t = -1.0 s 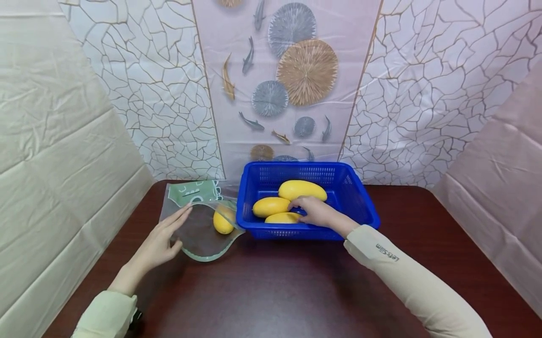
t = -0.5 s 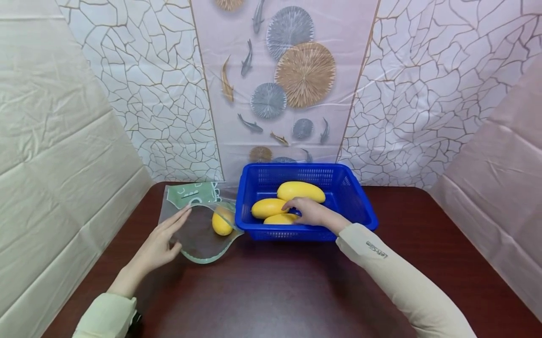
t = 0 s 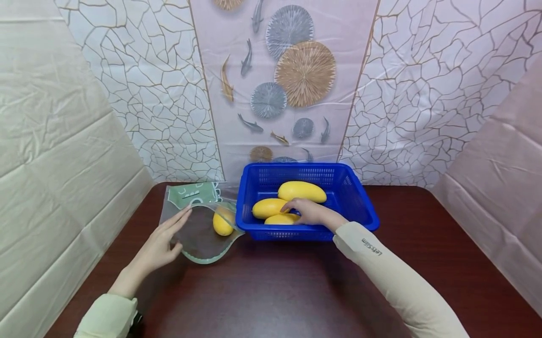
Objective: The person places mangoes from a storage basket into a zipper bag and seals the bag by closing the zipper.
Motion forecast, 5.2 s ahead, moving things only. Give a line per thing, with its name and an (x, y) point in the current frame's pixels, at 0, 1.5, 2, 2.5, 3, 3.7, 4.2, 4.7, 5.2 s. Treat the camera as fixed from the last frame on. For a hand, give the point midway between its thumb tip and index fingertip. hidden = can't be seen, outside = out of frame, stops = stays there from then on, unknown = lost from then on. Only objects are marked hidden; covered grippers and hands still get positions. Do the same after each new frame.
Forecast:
yellow mango: (282, 221) (280, 220) (279, 219) (277, 216) (276, 212) (277, 210) (275, 209) (277, 207) (278, 204)
right hand: (292, 217) (287, 218) (289, 216) (285, 214) (284, 210) (284, 207) (283, 206) stops

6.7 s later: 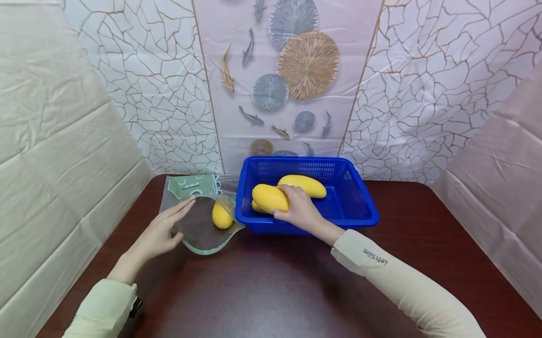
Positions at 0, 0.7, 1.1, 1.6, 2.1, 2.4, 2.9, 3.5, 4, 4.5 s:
yellow mango: (271, 199) (265, 203) (252, 215) (241, 230) (234, 246) (233, 246) (236, 245) (234, 249) (231, 246) (227, 240)
left hand: (195, 215) (196, 213) (196, 214) (196, 215) (198, 216) (197, 217) (198, 218) (203, 221) stops
right hand: (279, 199) (273, 203) (261, 214) (250, 229) (243, 244) (238, 244) (239, 245) (235, 253) (235, 243) (229, 242)

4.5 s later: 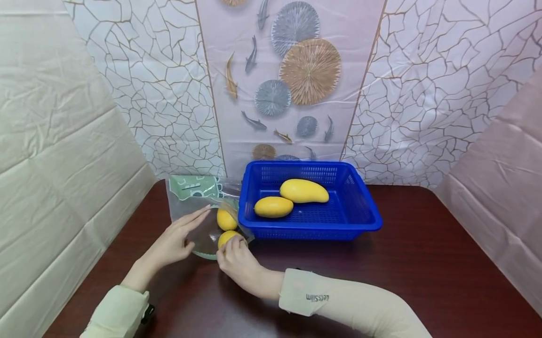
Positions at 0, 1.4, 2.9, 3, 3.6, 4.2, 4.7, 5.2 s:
yellow mango: (230, 243) (228, 211) (225, 219) stops
left hand: (208, 224) (206, 222) (189, 224) (188, 224) (188, 220) stops
right hand: (232, 246) (226, 224) (223, 252) (227, 253) (240, 249) (247, 233) (262, 218) (277, 206)

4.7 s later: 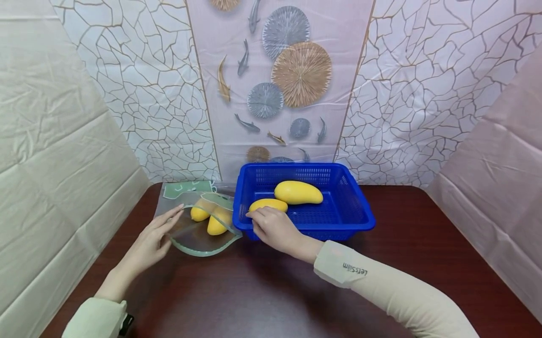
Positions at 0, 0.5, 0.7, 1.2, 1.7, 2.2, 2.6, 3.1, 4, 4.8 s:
right hand: (256, 219) (271, 208) (273, 208) (281, 201) (281, 204) (278, 206) (281, 206) (280, 206) stops

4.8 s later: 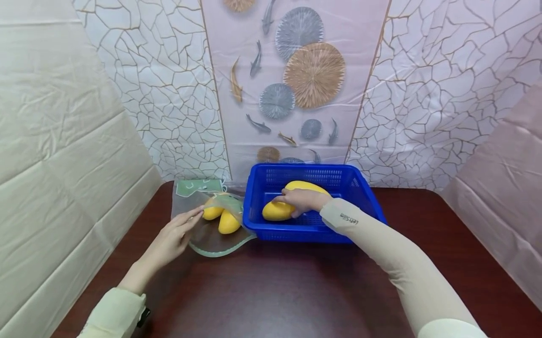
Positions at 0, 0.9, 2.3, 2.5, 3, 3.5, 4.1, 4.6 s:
yellow mango: (279, 210) (289, 208) (298, 208) (297, 208) (293, 206) (289, 206) stops
right hand: (287, 209) (295, 207) (305, 208) (305, 209) (301, 205) (298, 205) stops

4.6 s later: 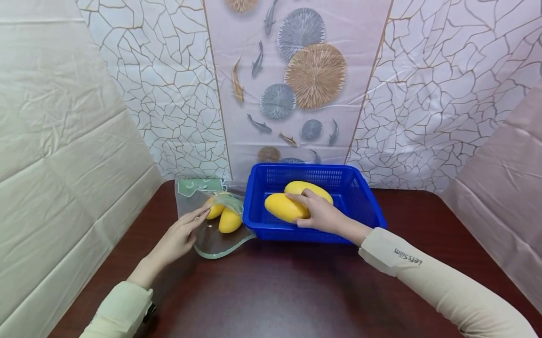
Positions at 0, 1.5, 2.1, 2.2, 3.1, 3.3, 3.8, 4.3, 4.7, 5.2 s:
yellow mango: (230, 220) (230, 220) (230, 220) (230, 220) (230, 220) (230, 220) (230, 220) (226, 217) (227, 208) (227, 204)
yellow mango: (286, 207) (255, 228) (239, 244) (238, 246) (232, 253) (231, 251) (228, 249) (225, 238) (223, 227) (218, 220)
right hand: (296, 207) (264, 227) (249, 244) (247, 246) (238, 255) (235, 253) (234, 254) (230, 243) (225, 231) (218, 220)

